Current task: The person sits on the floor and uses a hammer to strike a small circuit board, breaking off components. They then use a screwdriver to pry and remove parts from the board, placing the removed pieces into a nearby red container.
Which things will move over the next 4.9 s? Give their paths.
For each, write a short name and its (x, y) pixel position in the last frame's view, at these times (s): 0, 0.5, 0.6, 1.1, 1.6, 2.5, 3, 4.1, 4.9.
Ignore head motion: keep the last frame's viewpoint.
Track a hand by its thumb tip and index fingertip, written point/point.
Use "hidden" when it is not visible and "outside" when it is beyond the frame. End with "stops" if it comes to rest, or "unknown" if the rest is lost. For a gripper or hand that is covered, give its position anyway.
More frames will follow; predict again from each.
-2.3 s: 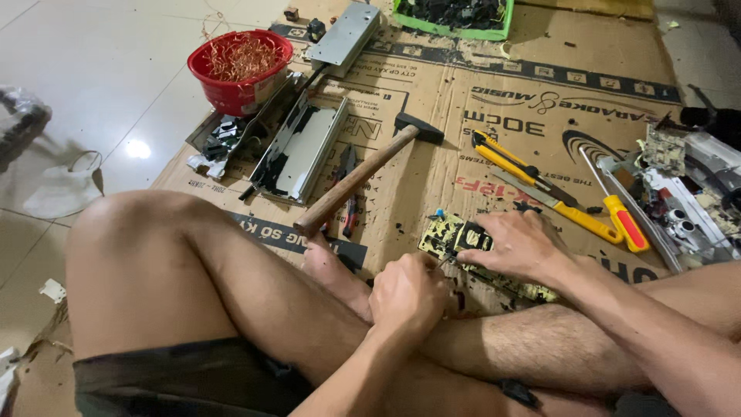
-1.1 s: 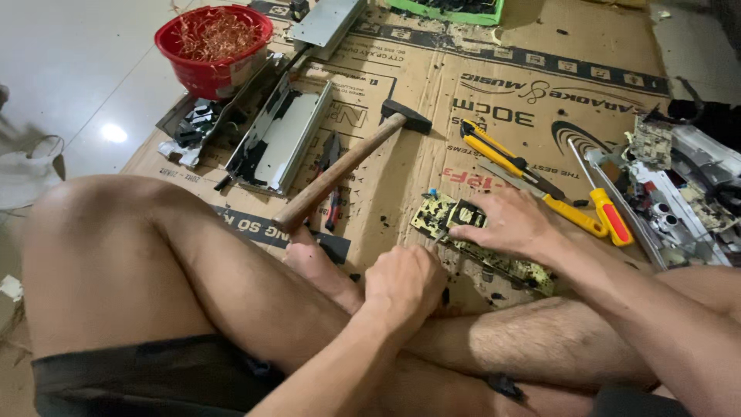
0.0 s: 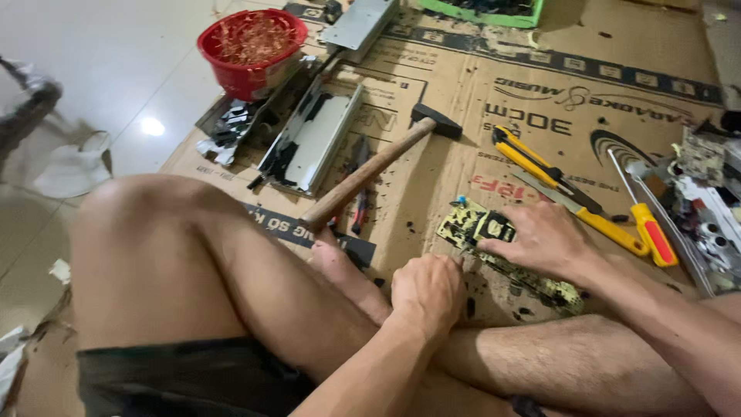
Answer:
yellow circuit board: (500, 253) (504, 252) (503, 250) (495, 256) (490, 249) (477, 246) (465, 244) (488, 255) (471, 245)
wooden-handled screwdriver: hidden hidden hidden (428, 271) (426, 268) (455, 257) hidden hidden hidden
left hand: (451, 267)/(442, 285) (475, 288)/(460, 269) (485, 296)/(469, 279) (473, 286)/(466, 288) (449, 282)/(450, 285) (448, 270)/(440, 278) (437, 269)/(434, 288) (443, 254)/(440, 273) (445, 260)/(441, 274)
right hand: (478, 250)/(506, 233) (486, 256)/(499, 222) (498, 253)/(501, 233) (478, 264)/(498, 226) (471, 256)/(507, 238) (462, 231)/(496, 223) (437, 239)/(491, 223) (466, 221)/(475, 198) (450, 248)/(475, 225)

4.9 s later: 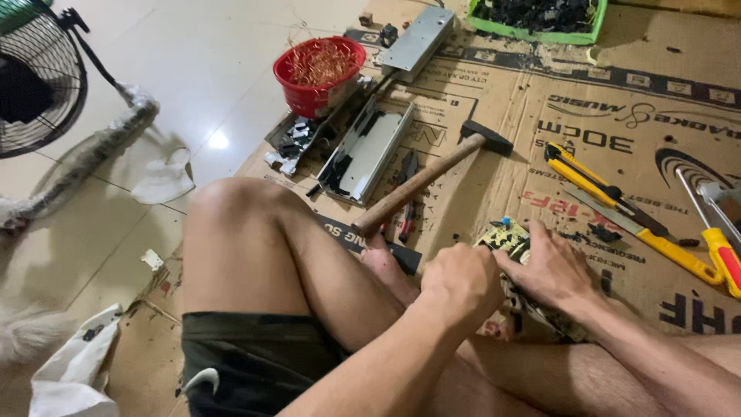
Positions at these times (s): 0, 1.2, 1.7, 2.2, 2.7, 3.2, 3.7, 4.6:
yellow circuit board: (516, 259) (512, 249) (514, 265) (521, 268) (521, 258) (523, 250) (520, 231) (551, 284)
left hand: (489, 271)/(484, 286) (502, 289)/(500, 285) (474, 292)/(474, 296) (481, 286)/(475, 287) (500, 273)/(493, 282) (516, 293)/(509, 287) (530, 295)/(516, 263) (496, 293)/(496, 296)
right hand: (494, 260)/(520, 239) (496, 249)/(516, 227) (492, 257)/(520, 242) (493, 256)/(522, 229) (506, 264)/(517, 231) (514, 264)/(526, 227) (528, 265)/(527, 228) (524, 277)/(530, 226)

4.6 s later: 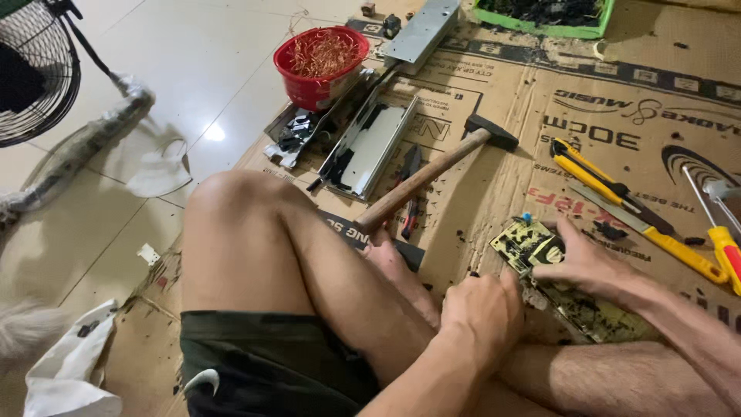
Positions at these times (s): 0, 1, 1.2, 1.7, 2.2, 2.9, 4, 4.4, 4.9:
yellow circuit board: (558, 283) (571, 256) (579, 249) (557, 255) (576, 252) (564, 253) hidden hidden hidden
wooden-handled screwdriver: (477, 276) hidden hidden (513, 247) (549, 236) (548, 246) hidden hidden (638, 197)
left hand: (503, 290)/(502, 294) (532, 258)/(519, 253) (546, 257)/(532, 257) (516, 264)/(501, 282) (551, 258)/(535, 261) (559, 256)/(534, 269) (569, 230)/(566, 250) (599, 263)/(586, 245) (633, 232)/(623, 231)
right hand: (531, 274)/(537, 223) (557, 281)/(566, 237) (577, 252)/(560, 219) (551, 250)/(560, 249) (545, 246)/(552, 240) (563, 250)/(558, 243) (561, 281)/(573, 274) (584, 285)/(578, 265) (581, 276)/(598, 252)

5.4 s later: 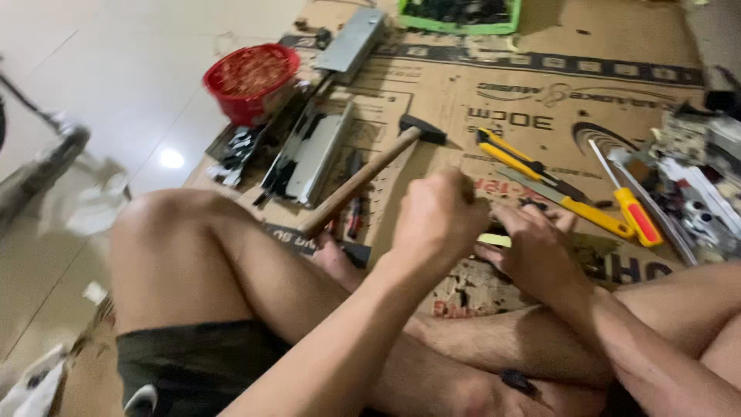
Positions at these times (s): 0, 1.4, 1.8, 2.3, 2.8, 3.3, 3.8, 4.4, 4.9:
yellow circuit board: (498, 234) (495, 243) (495, 243) (495, 243) (495, 243) (495, 243) (495, 243) (502, 242) (514, 244)
wooden-handled screwdriver: (465, 188) (524, 189) (526, 179) (525, 190) (536, 180) (542, 184) (543, 189) (539, 185) (529, 192)
wooden-handled hammer: (370, 173) (370, 173) (370, 173) (378, 167) (419, 198) (419, 208) (419, 205) (489, 169) (548, 115)
left hand: (489, 200)/(478, 219) (525, 204)/(528, 201) (541, 206)/(516, 196) (371, 207)/(350, 195) (427, 221)/(422, 234) (434, 242)/(429, 247) (427, 244)/(424, 249) (470, 200)/(466, 212) (505, 183)/(480, 193)
right hand: (471, 246)/(497, 223) (482, 218)/(503, 218) (503, 212)/(512, 234) (504, 222)/(510, 237) (503, 208)/(510, 217) (505, 219)/(514, 224) (510, 224)/(518, 227) (503, 226)/(512, 228) (502, 221)/(510, 230)

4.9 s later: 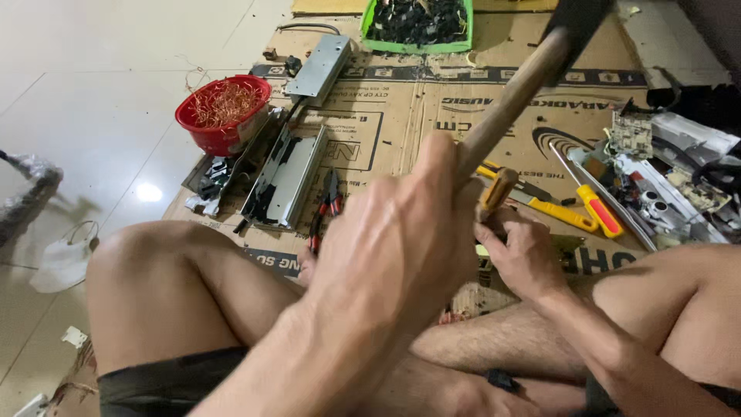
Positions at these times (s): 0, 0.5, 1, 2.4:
wooden-handled screwdriver: (496, 196) (494, 203) (494, 224) hidden
wooden-handled hammer: (492, 127) (485, 176) (392, 163) (421, 183)
left hand: (462, 190)/(441, 201) (457, 208)/(449, 227) (392, 191)/(384, 201) (458, 224)/(451, 230)
right hand: (473, 225)/(483, 233) (474, 231)/(479, 242) (484, 246)/(502, 260) (491, 236)/(498, 244)

